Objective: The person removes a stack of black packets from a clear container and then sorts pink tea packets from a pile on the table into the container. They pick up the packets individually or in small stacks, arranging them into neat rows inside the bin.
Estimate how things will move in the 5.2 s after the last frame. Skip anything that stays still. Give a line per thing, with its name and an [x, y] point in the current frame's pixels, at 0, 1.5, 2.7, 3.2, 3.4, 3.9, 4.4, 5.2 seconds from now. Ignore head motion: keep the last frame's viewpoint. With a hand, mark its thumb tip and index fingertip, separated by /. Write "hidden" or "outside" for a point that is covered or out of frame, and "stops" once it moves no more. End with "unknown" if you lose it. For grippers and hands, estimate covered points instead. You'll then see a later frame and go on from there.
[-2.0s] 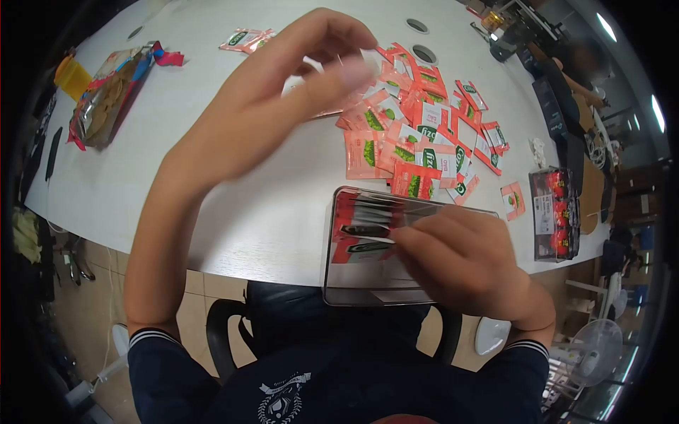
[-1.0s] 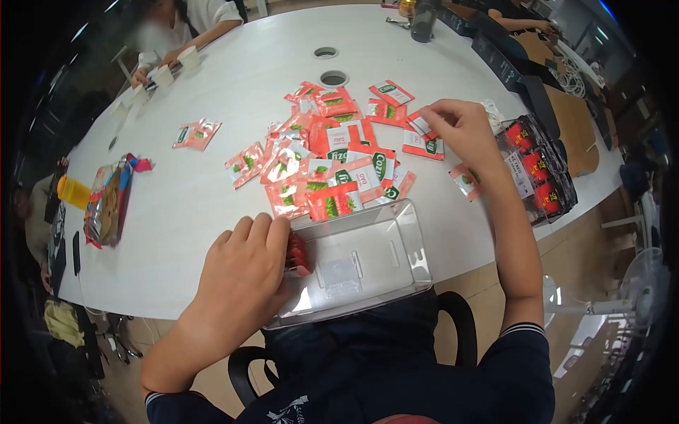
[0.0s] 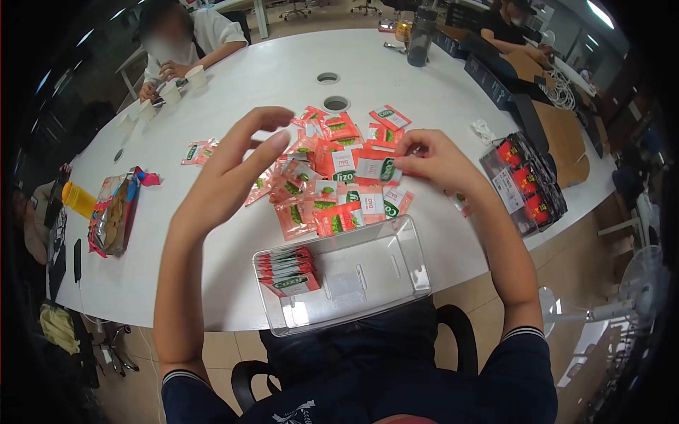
small stack of pink Cozy tea packets: [377, 167] [305, 137] [307, 157] [298, 269] [279, 291] [284, 290] hidden hidden
left hand: [284, 137]/[289, 118] [311, 144]/[310, 130] [285, 162]/[314, 122] [258, 268]/[275, 181] [251, 310]/[244, 260] [271, 309]/[261, 271] [283, 310]/[281, 239] [278, 292]/[289, 235]
right hand: [395, 167]/[401, 161] [317, 158]/[339, 157] [327, 134]/[307, 125] [306, 227]/[273, 227] [292, 271]/[255, 273] [320, 275]/[325, 271] [308, 303]/[315, 297] [327, 301]/[343, 290]

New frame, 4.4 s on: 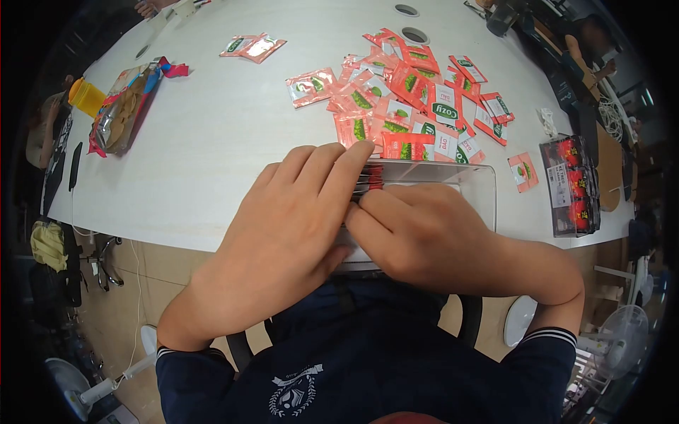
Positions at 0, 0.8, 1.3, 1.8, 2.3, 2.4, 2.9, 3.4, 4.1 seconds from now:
pink Cozy tea packet: hidden hidden hidden hidden [471, 90] [490, 86] [448, 230] [390, 211] hidden
left hand: [332, 241]/[368, 147] [328, 216]/[366, 147] [335, 210]/[370, 142] [335, 214]/[374, 149] [339, 223]/[375, 138] [337, 221]/[375, 135] [355, 291]/[397, 115] [365, 252]/[379, 114] [352, 261]/[384, 128]
right hand: [370, 239]/[384, 233] [385, 240]/[406, 231] [378, 239]/[406, 219] [467, 107]/[466, 87] [494, 104]/[473, 87] [504, 96]/[486, 77] [476, 206]/[460, 207] [419, 194]/[390, 203] [367, 234]/[376, 226]

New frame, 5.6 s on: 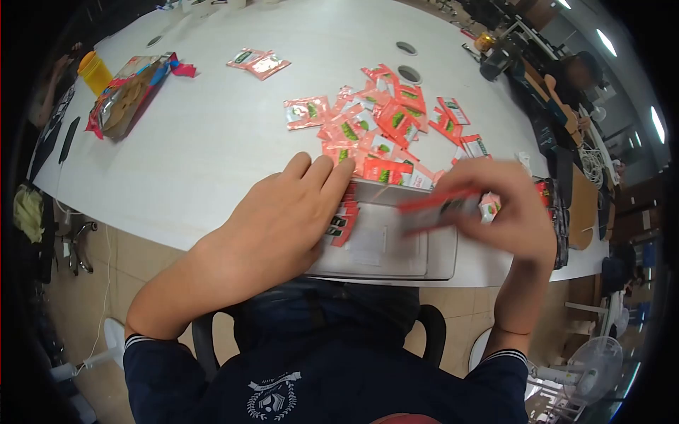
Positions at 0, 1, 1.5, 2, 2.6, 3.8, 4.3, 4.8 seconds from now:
clear plastic container: [380, 231] [380, 231] [368, 233] [363, 210] [371, 218] stops
left hand: [306, 234]/[343, 163] [310, 217]/[337, 177] [296, 242]/[318, 138] [321, 244]/[312, 159] [310, 242]/[314, 161] [309, 246]/[335, 158] [309, 241]/[339, 160] [309, 231]/[342, 159]
right hand: [457, 214]/[444, 197] [461, 153]/[472, 147] [394, 259]/[420, 212] [368, 240]/[387, 188] [391, 246]/[389, 219] [367, 241]/[364, 222] [347, 250]/[376, 234] [347, 253]/[372, 220]

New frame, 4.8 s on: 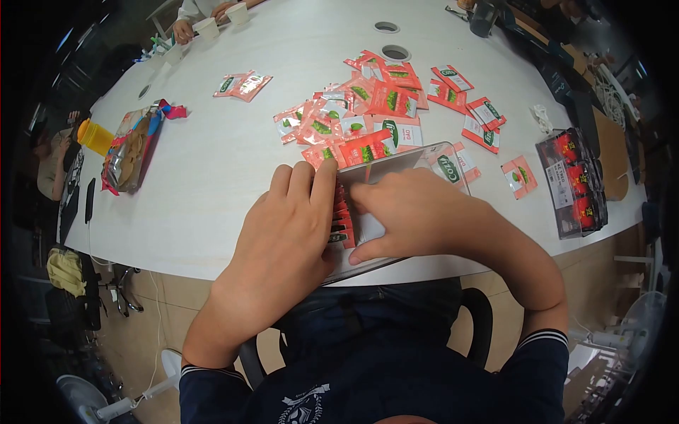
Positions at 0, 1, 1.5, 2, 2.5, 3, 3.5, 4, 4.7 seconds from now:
clear plastic container: [384, 212] [381, 209] [379, 206] [381, 204] [383, 205] [383, 207] [383, 206] [384, 207] [370, 210]
row of pink Cozy tea packets: [341, 219] [339, 220] [337, 221] [336, 218] [337, 218] [338, 218] [337, 219] [337, 220] [316, 219]
left hand: [316, 243]/[328, 164] [323, 248]/[333, 164] [317, 247]/[334, 167] [321, 247]/[341, 154] [329, 249]/[350, 154] [328, 249]/[348, 154] [333, 253]/[353, 155] [332, 257]/[355, 153] [300, 312]/[272, 166]
right hand: [359, 258]/[382, 217] [361, 243]/[369, 226] [366, 236]/[381, 216] [369, 233]/[378, 215] [367, 234]/[376, 216] [368, 240]/[378, 221] [366, 245]/[369, 224] [362, 249]/[378, 229] [360, 259]/[379, 227]

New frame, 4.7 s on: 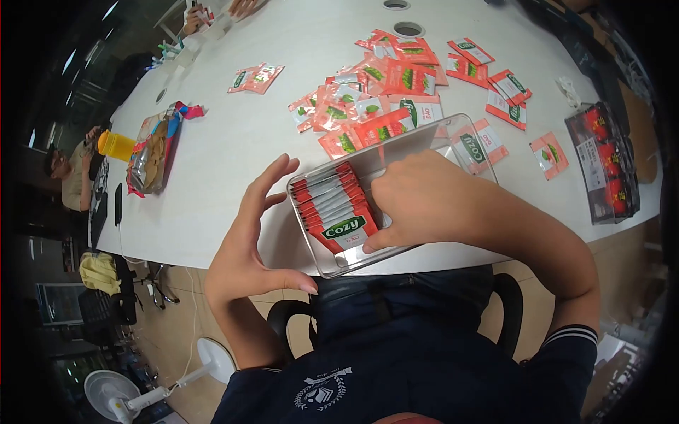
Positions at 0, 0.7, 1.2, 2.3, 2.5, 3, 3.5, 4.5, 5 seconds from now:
bunch of pink tea packets: [508, 99] [504, 101] [517, 67] outside hidden outside outside outside outside
pink Cozy tea packet: hidden hidden hidden outside outside outside outside [242, 20] [255, 26]
left hand: [317, 304]/[282, 158] [329, 73]/[331, 53] [325, 58]/[331, 40] outside outside outside outside outside [138, 25]/outside
right hand: [380, 247]/[401, 213] [501, 110]/[496, 79] [530, 68]/[514, 45] outside unknown

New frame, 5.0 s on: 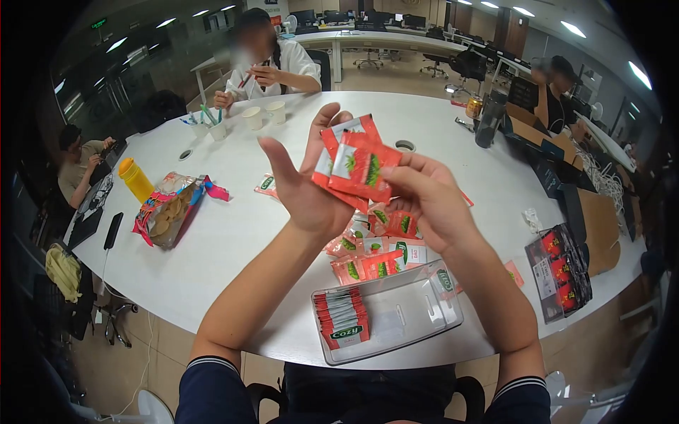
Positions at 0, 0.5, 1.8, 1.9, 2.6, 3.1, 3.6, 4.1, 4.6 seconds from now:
clear plastic container: [386, 312] [386, 312] [386, 312] [386, 312] [386, 312] [386, 312] [384, 309] [385, 300] [380, 299]
bunch of pink tea packets: [361, 164] [310, 165] [301, 166] [289, 199] outside [352, 372] [347, 334] [351, 354] [347, 356]
left hand: [254, 133]/[336, 110] [297, 140]/[304, 119] [247, 80]/[318, 67] [245, 128]/[319, 74] outside/[291, 413] [423, 386]/[279, 350] [351, 362]/[328, 323] [351, 360]/[298, 306] [350, 362]/[296, 305]
right hand: [387, 168]/[382, 169] [439, 165]/[443, 153] [298, 202]/[321, 144] [310, 277]/[319, 170] outside [384, 368]/[389, 332] [371, 335]/[369, 319] [352, 364]/[386, 341] [339, 370]/[383, 343]

